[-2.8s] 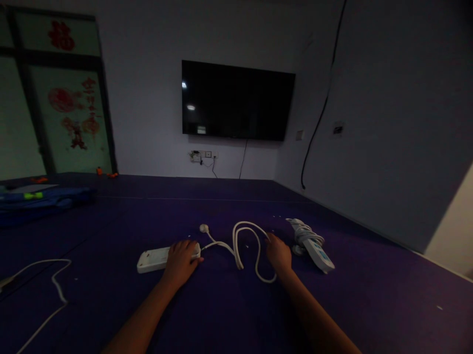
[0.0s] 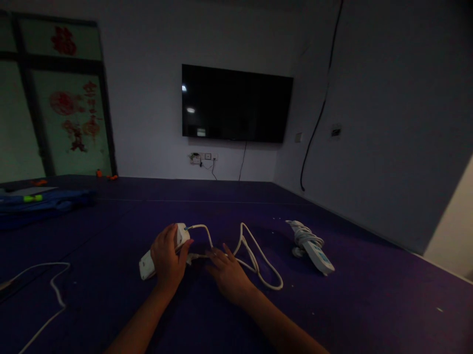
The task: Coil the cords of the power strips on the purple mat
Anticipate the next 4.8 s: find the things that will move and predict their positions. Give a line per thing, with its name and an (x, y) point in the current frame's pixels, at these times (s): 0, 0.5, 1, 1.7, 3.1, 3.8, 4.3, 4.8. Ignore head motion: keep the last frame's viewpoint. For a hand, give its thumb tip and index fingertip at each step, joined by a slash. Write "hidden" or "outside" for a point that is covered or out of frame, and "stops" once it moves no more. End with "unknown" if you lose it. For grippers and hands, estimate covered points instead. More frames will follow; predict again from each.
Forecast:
white power strip with cord: (164, 251) (159, 250) (163, 249) (162, 250) (195, 264) (215, 241) (183, 222) (155, 216)
left hand: (189, 239)/(178, 225) (186, 237)/(174, 223) (190, 241)/(176, 225) (190, 241)/(176, 225) (227, 283)/(226, 259) (193, 247)/(198, 237) (182, 234)/(174, 236) (159, 228)/(156, 232)
right hand: (210, 274)/(204, 268) (218, 261)/(209, 255) (239, 245)/(232, 234) (224, 255)/(223, 257) (222, 283)/(211, 259) (244, 249)/(240, 231) (247, 236)/(246, 226) (251, 245)/(255, 239)

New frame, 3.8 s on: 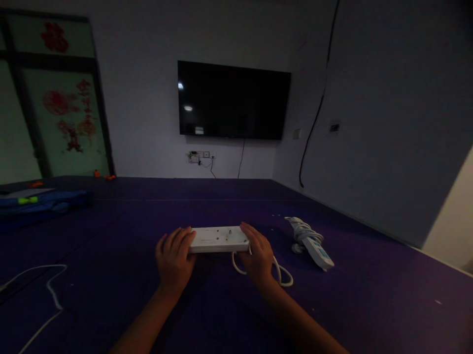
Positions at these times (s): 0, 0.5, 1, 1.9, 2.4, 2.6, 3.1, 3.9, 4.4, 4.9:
white power strip with cord: (214, 239) (182, 221) (153, 216) (199, 225) (213, 236) (219, 252) (224, 267) (203, 230) (211, 242) (219, 278)
left hand: (192, 246)/(196, 236) (181, 233)/(173, 235) (157, 228)/(154, 232) (192, 240)/(185, 235) (195, 250)/(190, 240) (194, 255)/(192, 241) (195, 257)/(195, 244) (199, 240)/(200, 241) (204, 246)/(202, 245) (207, 273)/(207, 271)
right hand: (243, 247)/(240, 229) (246, 234)/(245, 224) (251, 243)/(254, 236) (229, 250)/(231, 232) (242, 243)/(237, 244) unknown

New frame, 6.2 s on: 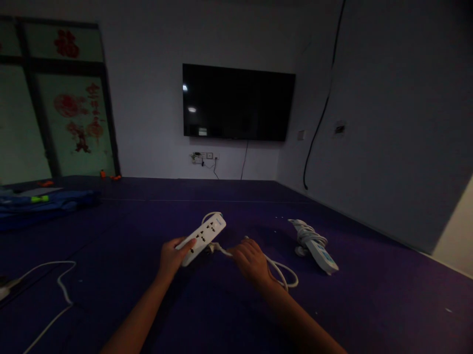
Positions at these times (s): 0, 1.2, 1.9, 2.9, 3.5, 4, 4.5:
white power strip with cord: (202, 239) (215, 249) (203, 236) (201, 248) (211, 276) (230, 295) (225, 257)
left hand: (195, 241)/(192, 241) (203, 248)/(202, 252) (197, 240)/(194, 240) (198, 246)/(195, 248) (201, 266)/(200, 270) (215, 281)/(215, 281) (206, 254)/(207, 262)
right hand: (233, 253)/(228, 255) (232, 256)/(223, 253) (228, 261)/(220, 253) (254, 239)/(245, 233) (253, 238)/(247, 227) (234, 248)/(229, 238) (236, 249)/(229, 245)

